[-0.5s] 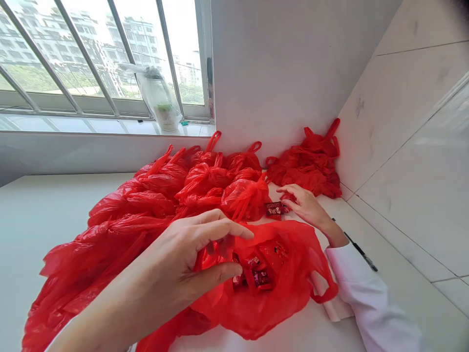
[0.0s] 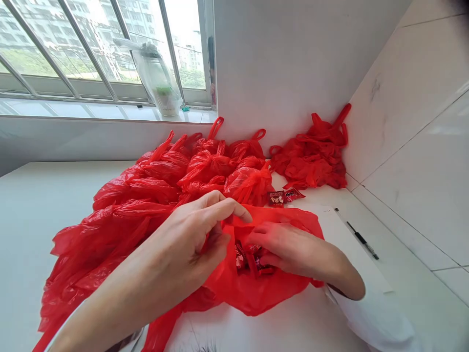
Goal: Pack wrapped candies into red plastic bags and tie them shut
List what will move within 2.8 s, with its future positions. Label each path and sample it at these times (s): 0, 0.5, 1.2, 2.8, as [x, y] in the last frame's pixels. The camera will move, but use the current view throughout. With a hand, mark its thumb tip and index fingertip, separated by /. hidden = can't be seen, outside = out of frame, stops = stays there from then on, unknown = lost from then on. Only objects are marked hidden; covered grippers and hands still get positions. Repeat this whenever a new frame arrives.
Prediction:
left hand: [224, 233]/[245, 229] [230, 239]/[255, 251] [231, 219]/[247, 192] [244, 228]/[249, 188]

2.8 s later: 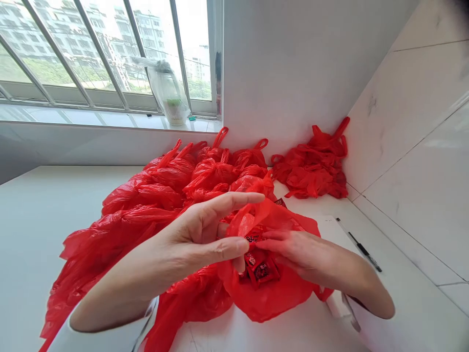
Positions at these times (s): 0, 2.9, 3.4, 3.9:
open red plastic bag: [267, 262] [290, 246] [303, 233] [301, 248]
left hand: [253, 234]/[256, 196] [245, 218]/[245, 211] [237, 220]/[240, 195] [247, 245]/[263, 230]

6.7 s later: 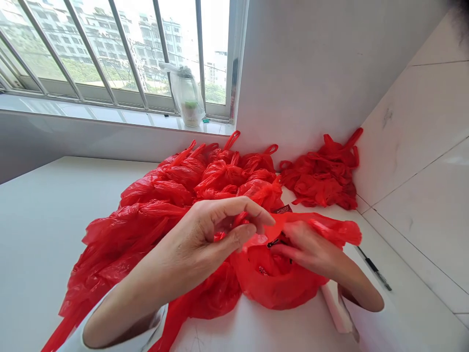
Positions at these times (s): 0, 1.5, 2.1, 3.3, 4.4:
red candy packet with black lettering: [277, 242] [272, 228] [273, 245] [279, 242] [279, 233]
left hand: [259, 226]/[274, 230] [269, 241]/[265, 238] [274, 256]/[264, 256] [271, 242]/[284, 240] [274, 237]/[278, 226]
right hand: [277, 243]/[279, 247] [293, 253]/[312, 263] [297, 249]/[298, 248] [290, 243]/[283, 239] [287, 224]/[280, 235]

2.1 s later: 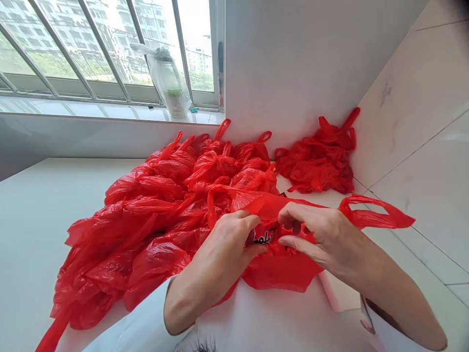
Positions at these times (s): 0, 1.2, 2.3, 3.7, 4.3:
red candy packet with black lettering: [264, 236] [270, 232] [270, 222] stops
left hand: [266, 246]/[254, 247] [262, 232]/[275, 230] [265, 227]/[269, 216] [269, 234]/[268, 233] [272, 238]/[269, 232]
right hand: [289, 237]/[289, 237] [282, 232]/[275, 228] [278, 213]/[270, 225] [282, 203]/[281, 215] [277, 209]/[278, 222]

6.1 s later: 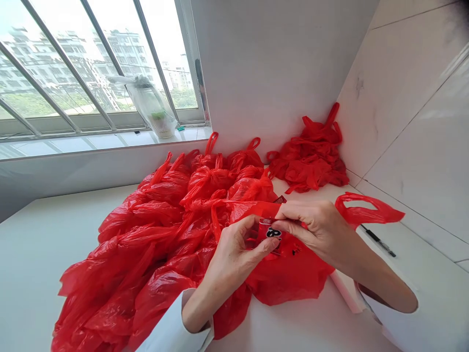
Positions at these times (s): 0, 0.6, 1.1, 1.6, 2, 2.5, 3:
left hand: [278, 237]/[274, 237] [276, 238]/[268, 245] [274, 234]/[269, 243] [273, 243]/[269, 245] [275, 242]/[272, 243] [275, 245]/[264, 254] [275, 249]/[263, 258]
right hand: [276, 221]/[281, 238] [271, 228]/[283, 243] [274, 226]/[279, 238] [270, 228]/[273, 236] stops

